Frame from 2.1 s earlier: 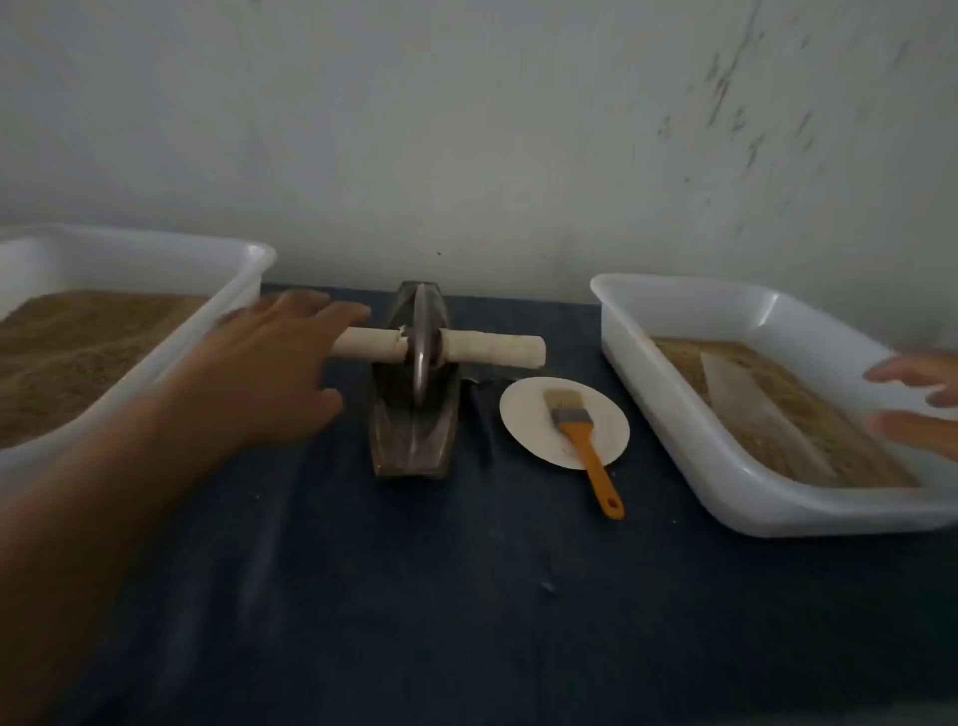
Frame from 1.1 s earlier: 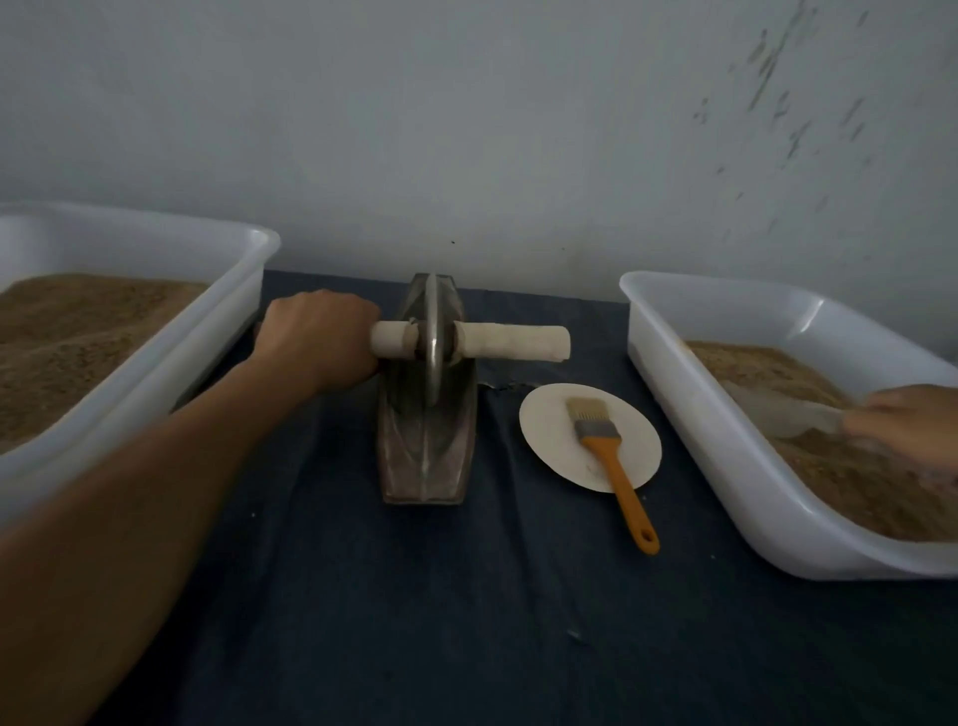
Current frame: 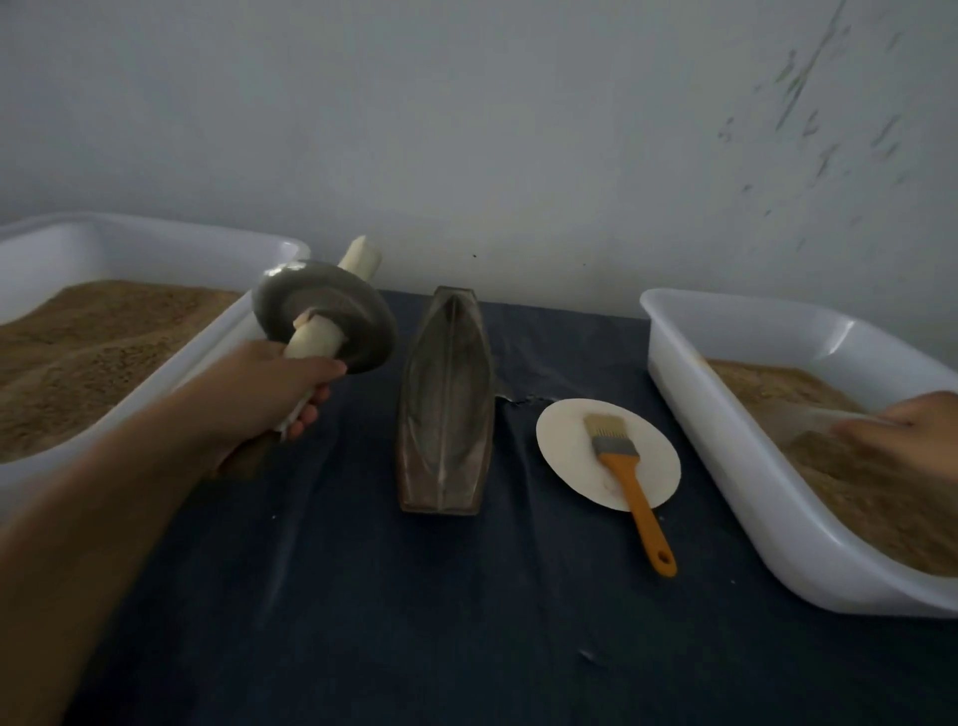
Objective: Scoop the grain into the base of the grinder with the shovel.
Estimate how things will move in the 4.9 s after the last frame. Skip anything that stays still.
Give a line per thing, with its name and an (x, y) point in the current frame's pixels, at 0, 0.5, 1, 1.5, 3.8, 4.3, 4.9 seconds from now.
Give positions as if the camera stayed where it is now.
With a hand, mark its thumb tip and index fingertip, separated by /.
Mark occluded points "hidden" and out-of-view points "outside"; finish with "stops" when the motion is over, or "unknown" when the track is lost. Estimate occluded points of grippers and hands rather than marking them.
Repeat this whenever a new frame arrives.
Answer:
translucent plastic scoop: hidden (757, 382) (702, 359) (596, 315) hidden hidden hidden

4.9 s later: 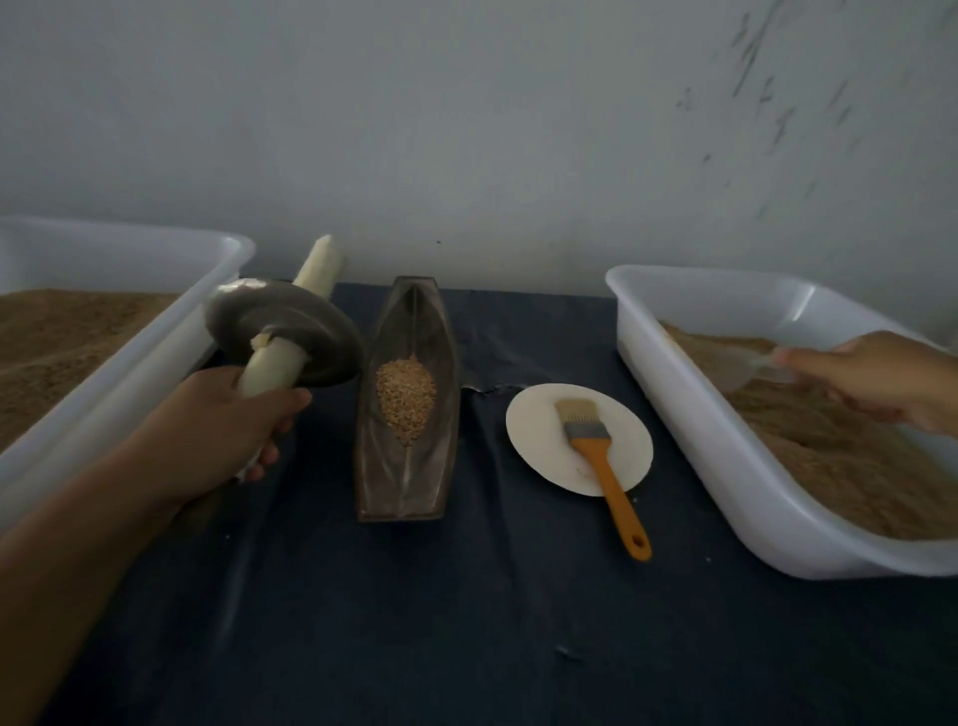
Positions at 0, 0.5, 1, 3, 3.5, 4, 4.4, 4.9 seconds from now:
metal grinding wheel with wrapped handles: hidden (285, 332) (284, 333) (281, 318) (335, 302) (389, 319) (408, 335) (420, 361)
translucent plastic scoop: hidden (777, 360) (741, 347) (574, 294) (664, 333) (781, 385) stops

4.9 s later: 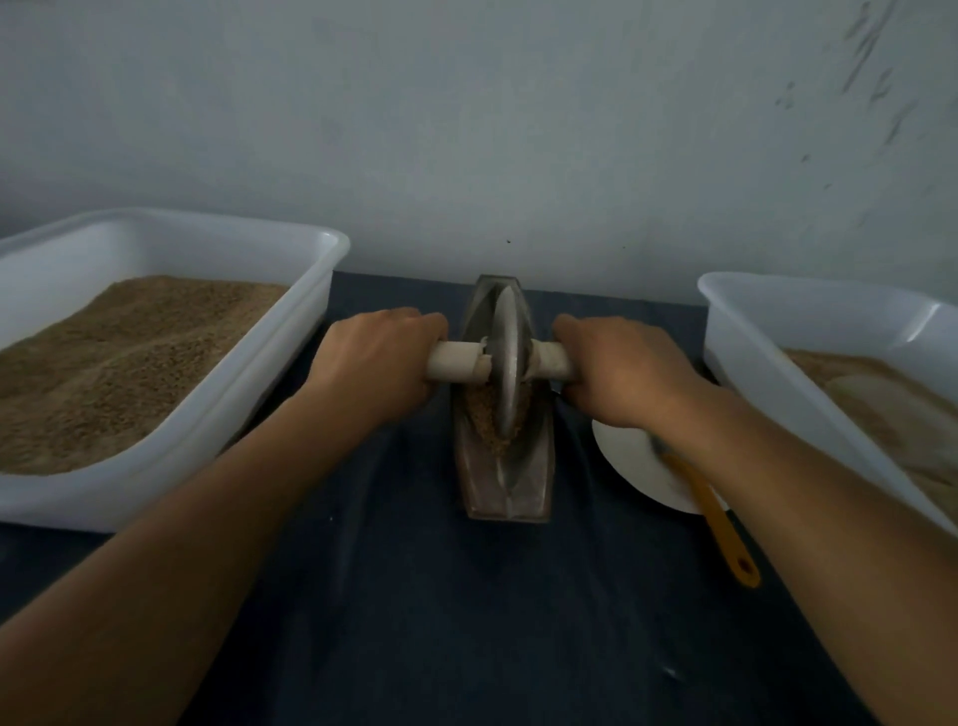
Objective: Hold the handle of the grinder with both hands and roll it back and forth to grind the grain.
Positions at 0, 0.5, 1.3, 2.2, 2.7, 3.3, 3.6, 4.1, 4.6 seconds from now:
metal grinding wheel with wrapped handles: (509, 361) (512, 378) (505, 315) (504, 372) (504, 328) (507, 323) (505, 354) (504, 369) (503, 316)
left hand: (438, 372)/(432, 350) (426, 393)/(422, 364) (435, 322)/(445, 303) (428, 383)/(423, 360) (433, 332)/(438, 319) (440, 323)/(441, 308) (438, 367)/(435, 343) (433, 377)/(426, 356) (439, 323)/(442, 309)
right hand: (558, 383)/(570, 355) (571, 397)/(582, 376) (547, 352)/(540, 328) (562, 385)/(573, 367) (541, 350)/(552, 321) (542, 347)/(543, 329) (554, 363)/(568, 341) (562, 379)/(578, 366) (543, 343)/(542, 322)

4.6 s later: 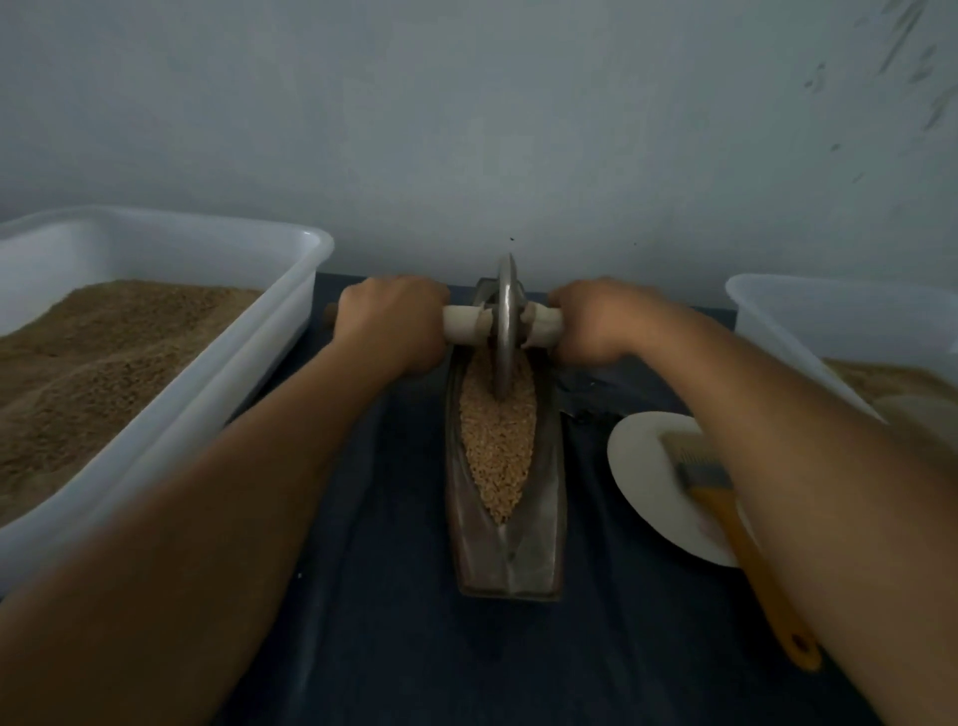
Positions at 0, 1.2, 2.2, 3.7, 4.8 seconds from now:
metal grinding wheel with wrapped handles: (506, 325) (506, 371) (513, 376) (507, 358) (510, 340)
left hand: (433, 334)/(437, 317) (437, 375)/(429, 362) (437, 389)/(426, 361) (439, 377)/(428, 352) (440, 345)/(437, 326)
right hand: (550, 356)/(549, 331) (568, 385)/(573, 367) (565, 385)/(571, 371) (559, 370)/(568, 356) (555, 386)/(562, 372)

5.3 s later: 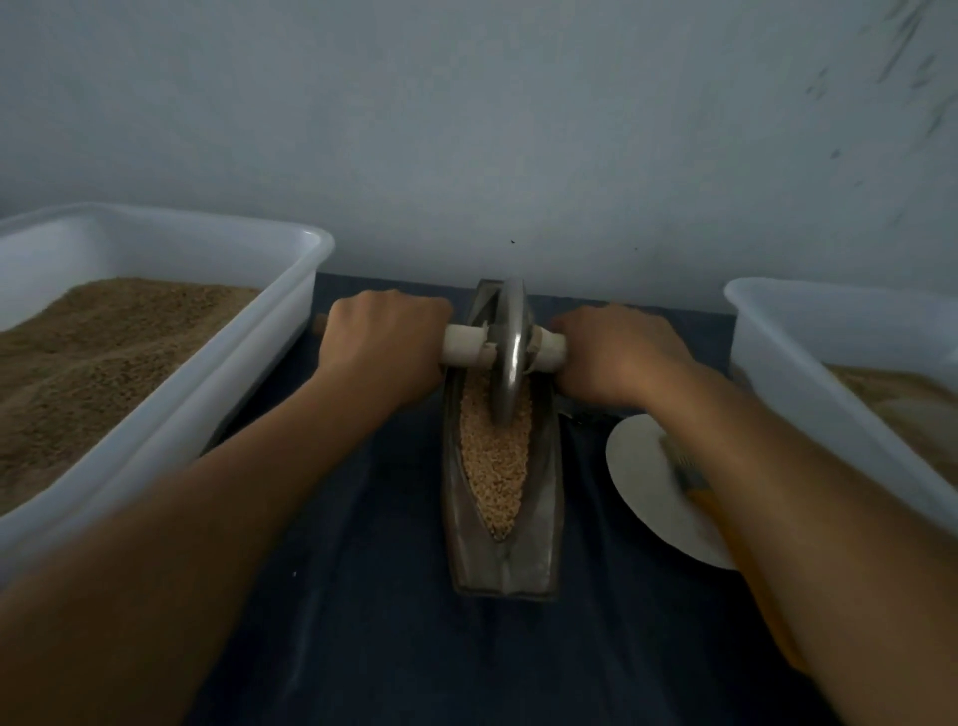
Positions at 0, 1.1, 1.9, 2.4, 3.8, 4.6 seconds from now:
metal grinding wheel with wrapped handles: (510, 349) (510, 345) (513, 379) (510, 391) (513, 404) (509, 335)
left hand: (438, 350)/(434, 332) (436, 340)/(435, 329) (440, 393)/(428, 363) (438, 393)/(425, 373) (430, 417)/(420, 381) (450, 332)/(441, 320)
right hand: (552, 375)/(558, 366) (555, 386)/(561, 374) (566, 389)/(579, 381) (565, 401)/(581, 390) (563, 430)/(578, 406) (556, 368)/(570, 365)

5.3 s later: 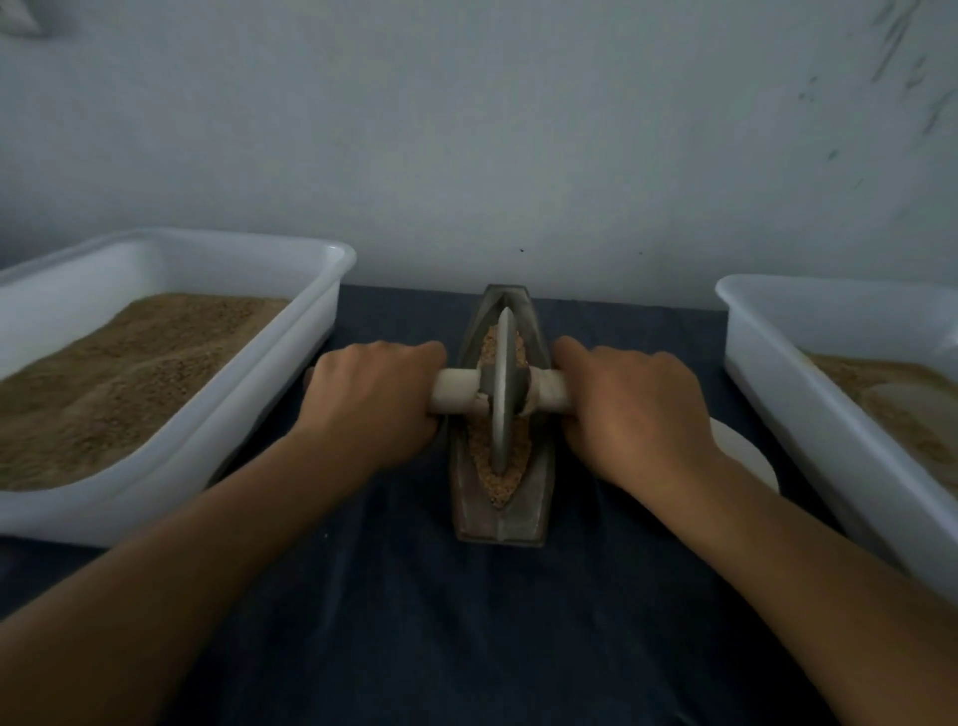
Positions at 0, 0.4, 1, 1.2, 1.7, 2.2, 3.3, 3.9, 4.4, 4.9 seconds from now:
metal grinding wheel with wrapped handles: (504, 391) (506, 361) (504, 338) (513, 351) (508, 399) (515, 350) (516, 377) (509, 373) (517, 334) (511, 362)
left hand: (439, 402)/(425, 384) (446, 367)/(437, 357) (450, 343)/(443, 335) (455, 354)/(445, 341) (442, 409)/(430, 386) (451, 355)/(444, 340) (447, 382)/(438, 358) (440, 383)/(430, 360) (447, 335)/(449, 322) (441, 374)/(436, 347)
right hand: (560, 400)/(566, 377) (562, 372)/(564, 358) (551, 352)/(560, 345) (558, 368)/(561, 356) (568, 413)/(578, 393) (557, 379)/(567, 370) (566, 390)/(581, 375) (560, 383)/(567, 362) (552, 361)/(553, 341) (566, 369)/(575, 358)

